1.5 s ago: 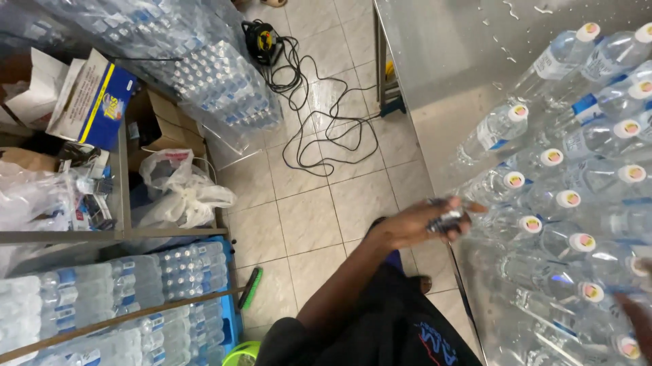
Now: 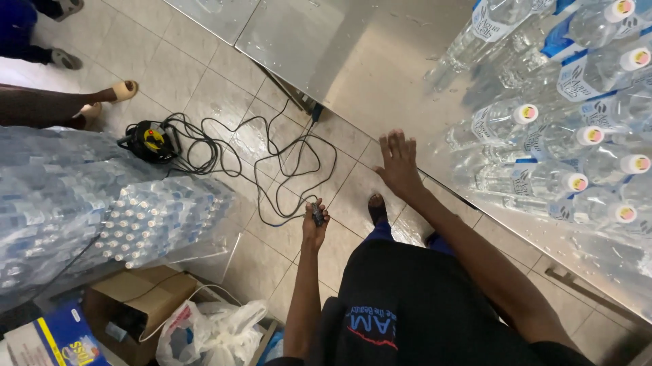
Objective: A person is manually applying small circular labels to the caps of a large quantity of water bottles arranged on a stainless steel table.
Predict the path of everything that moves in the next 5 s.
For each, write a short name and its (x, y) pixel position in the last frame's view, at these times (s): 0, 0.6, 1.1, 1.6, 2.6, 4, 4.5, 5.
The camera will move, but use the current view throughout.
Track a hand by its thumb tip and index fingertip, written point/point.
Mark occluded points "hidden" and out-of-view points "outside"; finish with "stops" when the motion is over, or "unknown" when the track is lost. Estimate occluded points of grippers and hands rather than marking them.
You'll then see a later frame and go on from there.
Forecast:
sheet of small round stickers: (317, 212) (334, 188) (399, 200) (528, 250) (561, 241) (576, 253) (615, 261) (608, 263)
left hand: (307, 201)/(321, 198) (325, 175)/(342, 170) (399, 180)/(422, 183) (549, 237)/(548, 257) (579, 228)/(584, 227) (597, 239)/(604, 241) (646, 251)/(648, 254) (633, 261)/(643, 265)
right hand: (371, 169)/(379, 137) (381, 163)/(381, 139) (435, 178)/(429, 168) (553, 243)/(557, 224) outside outside (636, 266)/outside outside

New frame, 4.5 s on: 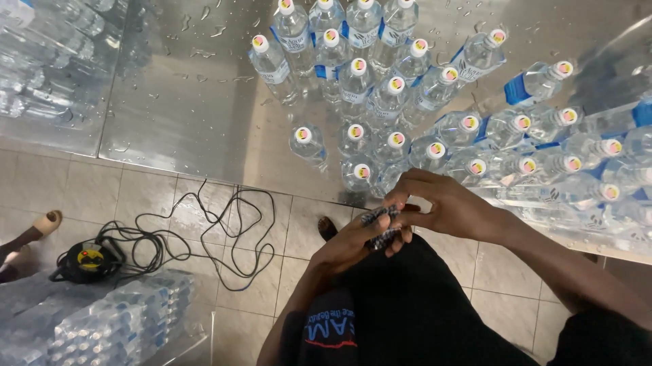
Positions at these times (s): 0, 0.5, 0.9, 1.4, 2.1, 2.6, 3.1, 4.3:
sheet of small round stickers: (383, 228) (381, 231) (366, 230) (369, 228) (387, 238) (366, 228) (358, 226) (363, 234)
left hand: (387, 214)/(411, 210) (386, 224)/(411, 221) (369, 220)/(393, 211) (372, 217)/(395, 208) (400, 232)/(421, 234) (373, 215)/(395, 211) (360, 214)/(383, 206) (371, 224)/(392, 225)
right hand: (393, 226)/(393, 205) (426, 188)/(414, 172) (439, 144)/(428, 142) (439, 160)/(433, 142) (401, 235)/(389, 214) (405, 178)/(392, 163) (404, 191)/(402, 185) (380, 225)/(367, 208)

